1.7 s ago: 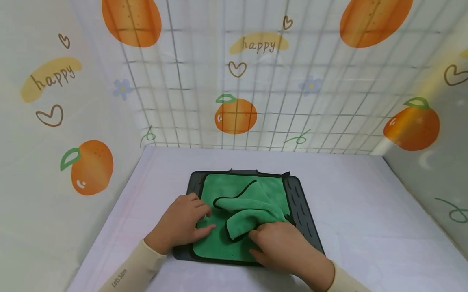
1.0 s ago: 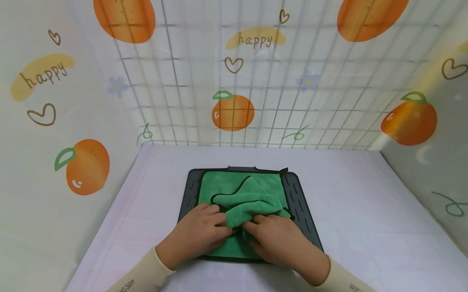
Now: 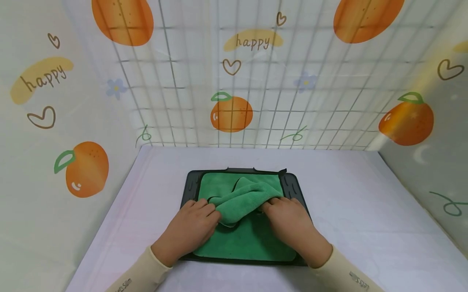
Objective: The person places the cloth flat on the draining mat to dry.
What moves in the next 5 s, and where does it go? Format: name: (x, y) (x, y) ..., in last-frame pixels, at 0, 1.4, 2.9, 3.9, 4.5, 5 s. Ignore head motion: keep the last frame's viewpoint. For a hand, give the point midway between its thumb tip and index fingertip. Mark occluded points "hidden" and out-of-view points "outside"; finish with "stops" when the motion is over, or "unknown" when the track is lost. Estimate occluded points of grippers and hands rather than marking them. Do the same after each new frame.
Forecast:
green cloth with black trim: (244, 200) (240, 201) (237, 215) (237, 219) stops
left hand: (230, 218) (220, 206) (214, 221) (211, 231) (217, 205) (241, 181)
right hand: (279, 211) (288, 208) (293, 234) (291, 219) (284, 201) (273, 195)

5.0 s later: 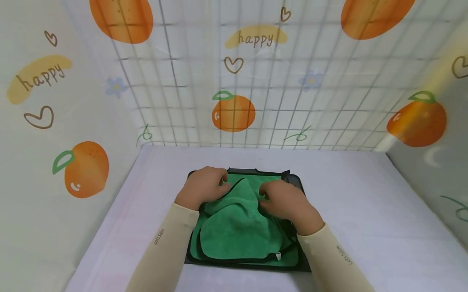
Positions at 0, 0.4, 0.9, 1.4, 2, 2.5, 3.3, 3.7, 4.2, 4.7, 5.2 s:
green cloth with black trim: (241, 222) (241, 222) (241, 223) (241, 221) (243, 218) (244, 216) stops
left hand: (242, 182) (247, 192) (245, 194) (238, 190) (227, 184) (229, 183) (228, 192) (217, 201) (215, 194) (214, 182) (218, 171)
right hand: (275, 197) (275, 203) (273, 205) (274, 199) (283, 190) (284, 189) (288, 195) stops

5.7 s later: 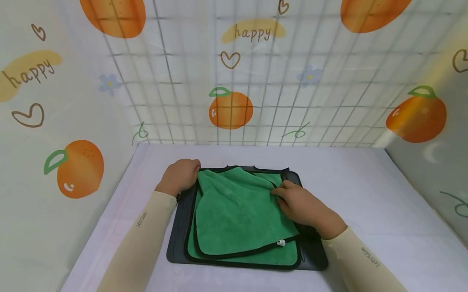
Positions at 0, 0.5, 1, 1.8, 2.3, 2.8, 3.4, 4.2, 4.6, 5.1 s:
left hand: (216, 170) (218, 174) (223, 174) (222, 174) (222, 172) (218, 177) (223, 242) (210, 237) (206, 240) (205, 253)
right hand: (288, 194) (278, 173) (256, 169) (275, 170) (283, 172) (289, 175) (294, 226) (304, 232) (303, 242) (300, 256)

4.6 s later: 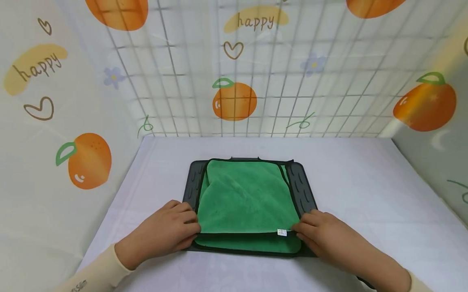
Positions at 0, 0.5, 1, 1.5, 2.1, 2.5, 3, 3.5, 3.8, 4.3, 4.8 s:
left hand: (211, 230) (211, 242) (212, 211) (221, 168) (227, 166) (225, 168) (220, 166) (219, 163) (222, 165) (227, 175) unknown
right hand: (307, 232) (304, 245) (305, 243) (300, 188) (295, 173) (296, 174) (301, 173) (306, 170) (305, 171) (302, 170) unknown

